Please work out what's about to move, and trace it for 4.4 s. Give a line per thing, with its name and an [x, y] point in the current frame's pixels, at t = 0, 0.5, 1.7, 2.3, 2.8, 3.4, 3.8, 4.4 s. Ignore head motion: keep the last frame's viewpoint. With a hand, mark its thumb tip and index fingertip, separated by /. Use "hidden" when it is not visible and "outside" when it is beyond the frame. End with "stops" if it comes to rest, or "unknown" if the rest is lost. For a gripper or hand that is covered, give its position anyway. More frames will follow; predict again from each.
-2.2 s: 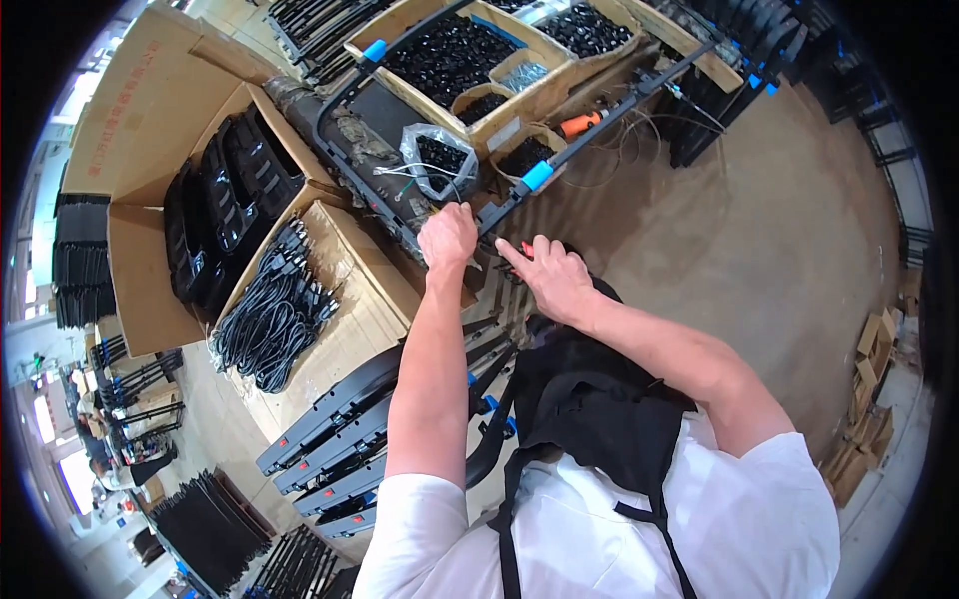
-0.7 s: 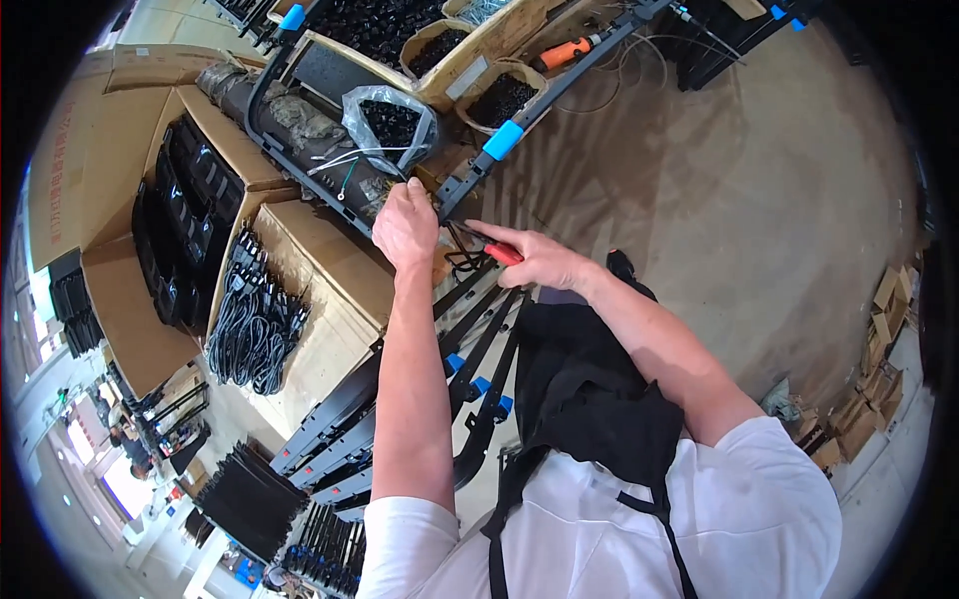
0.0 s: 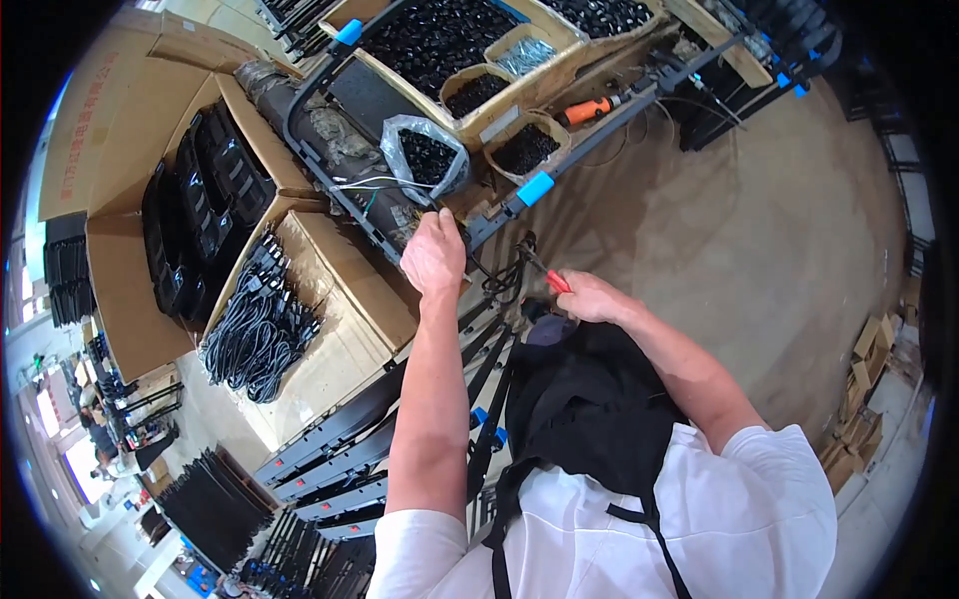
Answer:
red-handled pliers: [548, 276] [491, 207] [477, 218] stops
black vented plastic cover: hidden hidden [194, 195] [87, 240] [357, 144] [367, 176] [367, 182] [364, 190]
left hand: [445, 211]/[440, 228] [471, 200]/[467, 221] [238, 235]/[230, 232] unknown
right hand: [558, 299]/[557, 290] [505, 223]/[508, 210] [643, 211]/[640, 205] [423, 72]/[380, 21] [395, 143]/[389, 141] [396, 175]/[388, 177] [398, 177]/[390, 176] [403, 181]/[400, 176]

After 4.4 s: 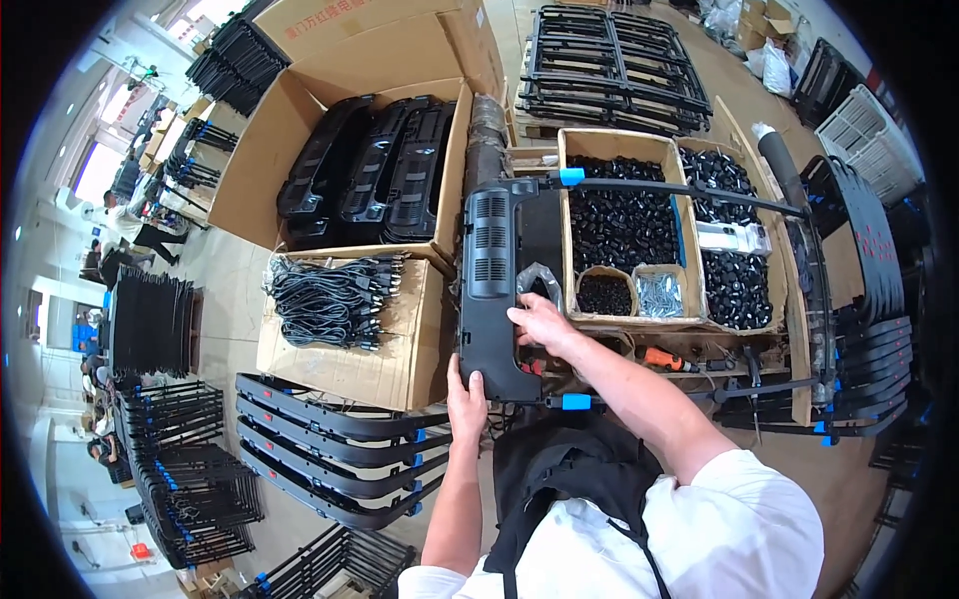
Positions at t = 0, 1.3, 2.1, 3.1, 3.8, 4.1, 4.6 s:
orange pneumatic screwdriver: [664, 359] [664, 359] [664, 359] [699, 373] [749, 401] [742, 388] [613, 386]
handful of black screws: hidden hidden [604, 354] [601, 368] [563, 450] [567, 410] [549, 377]
left hand: [475, 373]/[455, 354] [609, 369]/[609, 362] [605, 339]/[609, 346] [604, 355]/[610, 352] [570, 425]/[571, 439] [556, 385]/[568, 391] [535, 353]/[549, 354]
right hand: [517, 310]/[517, 300] [656, 350]/[648, 359] [677, 366]/[664, 369] [693, 371]/[686, 372] [727, 406]/[731, 379] [692, 391]/[718, 350] [591, 394]/[587, 353]

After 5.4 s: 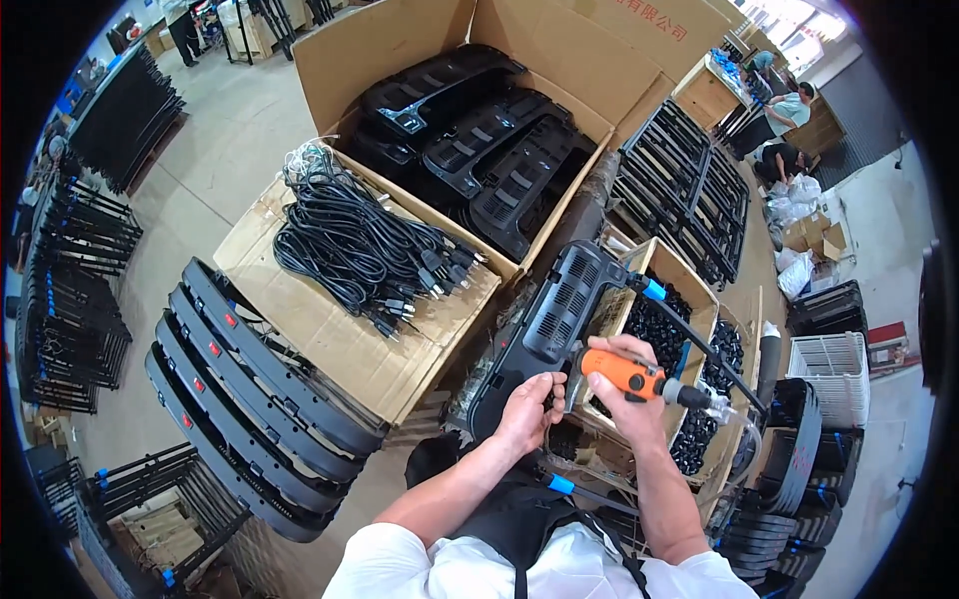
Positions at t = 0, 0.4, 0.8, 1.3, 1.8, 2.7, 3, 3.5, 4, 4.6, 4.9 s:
orange pneumatic screwdriver: [623, 376] [597, 329] [587, 324] [573, 321] [567, 322] [653, 421] [674, 466] [651, 520] [621, 528] [608, 516] [604, 515]
handful of black screws: [548, 401] hidden hidden hidden hidden [555, 435] [565, 456] [540, 495] [538, 495] hidden hidden
left hand: [544, 372]/[561, 375] [515, 346]/[519, 341] [517, 353]/[512, 338] [519, 353]/[514, 337] [516, 350]/[515, 343] [562, 413]/[574, 420] [577, 436]/[586, 436] [549, 464]/[553, 477] [543, 468]/[549, 477] [516, 482]/[525, 490] [525, 442]/[535, 435]
right hand: [593, 379]/[612, 343] [571, 339]/[585, 304] [561, 336]/[573, 301] [550, 334]/[559, 300] [545, 336]/[548, 311] [624, 421]/[645, 387] [648, 464]/[669, 432] [626, 519]/[645, 490] [595, 526]/[614, 503] [580, 513]/[599, 489] [577, 514]/[597, 486]

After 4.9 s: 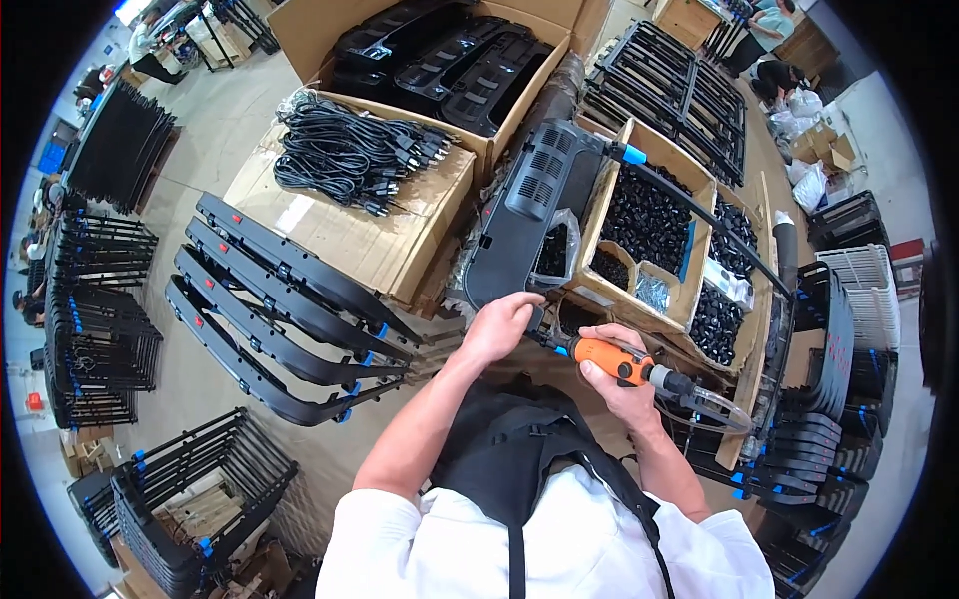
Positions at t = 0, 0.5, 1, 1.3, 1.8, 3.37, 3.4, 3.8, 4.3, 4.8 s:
orange pneumatic screwdriver: [613, 361] [596, 361] [589, 354] [576, 351] [570, 350] [530, 327] [529, 327] [529, 325] [525, 326] [545, 300]
handful of black screws: hidden hidden [481, 345] [491, 369] hidden hidden hidden hidden [489, 349] [490, 322]
left hand: [525, 307]/[537, 303] [531, 309]/[538, 304] [477, 317]/[491, 323] [495, 338]/[508, 341] [508, 348]/[520, 347] [507, 338]/[515, 344] [506, 338]/[515, 343] [495, 332]/[507, 341] [480, 316]/[496, 323] [483, 288]/[499, 293]
right hand: [585, 368]/[601, 331] [569, 365]/[579, 333] [562, 360]/[570, 326] [555, 360]/[555, 327] [550, 360]/[549, 331] [511, 338]/[505, 311] [510, 339]/[505, 312] [510, 338]/[506, 310] [509, 339]/[503, 306] [518, 314]/[521, 274]

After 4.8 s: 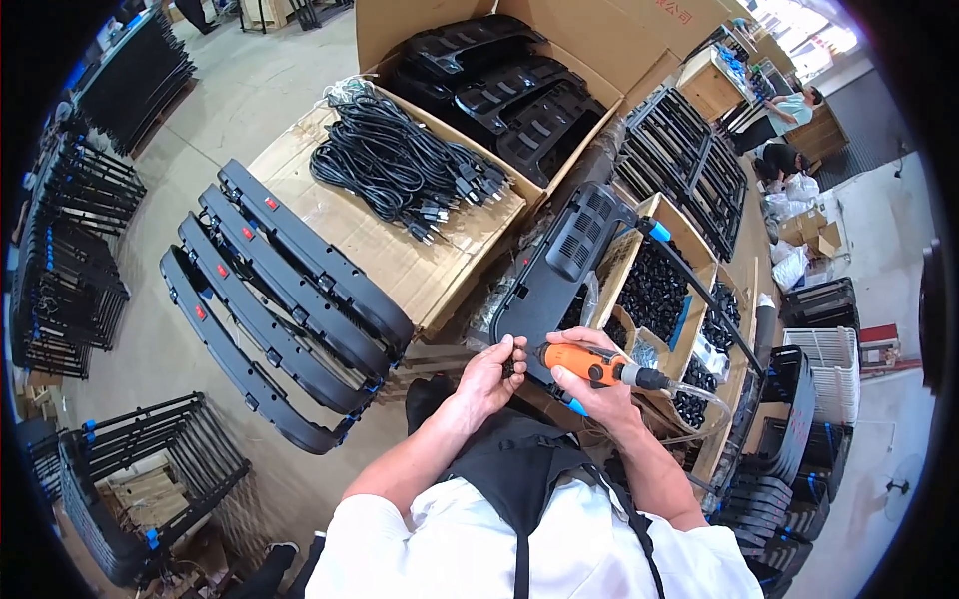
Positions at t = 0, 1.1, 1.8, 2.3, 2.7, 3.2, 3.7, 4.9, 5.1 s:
orange pneumatic screwdriver: [586, 364] [585, 336] [554, 311] [548, 297] [542, 290] [544, 294] [544, 297] [710, 313] [718, 297]
handful of black screws: [508, 368] [514, 353] [517, 371] hidden hidden hidden hidden [618, 311] [632, 304]
left hand: [506, 334]/[521, 342] [510, 322]/[528, 330] [519, 345]/[534, 353] [522, 355]/[535, 363] [516, 359]/[529, 366] [507, 357]/[522, 361] [502, 347]/[517, 356] [623, 281]/[631, 289] [633, 273]/[641, 283]
right hand: [557, 373]/[567, 336] [558, 347]/[568, 310] [532, 322]/[539, 290] [526, 314]/[527, 280] [523, 311]/[518, 289] [525, 315]/[520, 293] [523, 315]/[518, 292] [686, 316]/[699, 285] [697, 300]/[707, 273]

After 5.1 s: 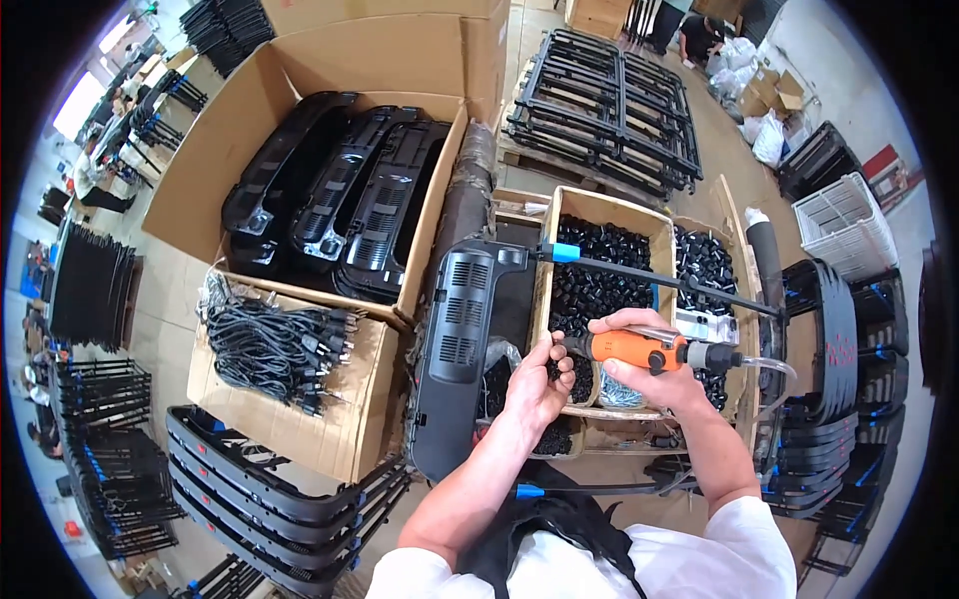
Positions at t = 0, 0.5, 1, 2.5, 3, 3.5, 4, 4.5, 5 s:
orange pneumatic screwdriver: [638, 349] [598, 241] [570, 223] [563, 232] [546, 225] [519, 208] [514, 207] [511, 210] [518, 227]
handful of black screws: [553, 368] [557, 321] [549, 335] [519, 285] [520, 279] [532, 309] [532, 315] [526, 316] [510, 313]
left hand: [541, 332]/[556, 337] [541, 296]/[560, 295] [543, 309]/[558, 308] [500, 263]/[513, 260] [496, 259]/[511, 254] [516, 285]/[534, 282] [520, 289]/[539, 290] [517, 293]/[526, 288] [495, 282]/[497, 275]
right hand: [607, 366]/[610, 323] [574, 257]/[577, 220] [549, 239]/[550, 209] [542, 252]/[535, 215] [525, 244]/[521, 206] [503, 230]/[497, 199] [498, 231]/[493, 209] [496, 234]/[490, 209] [499, 249]/[492, 211]

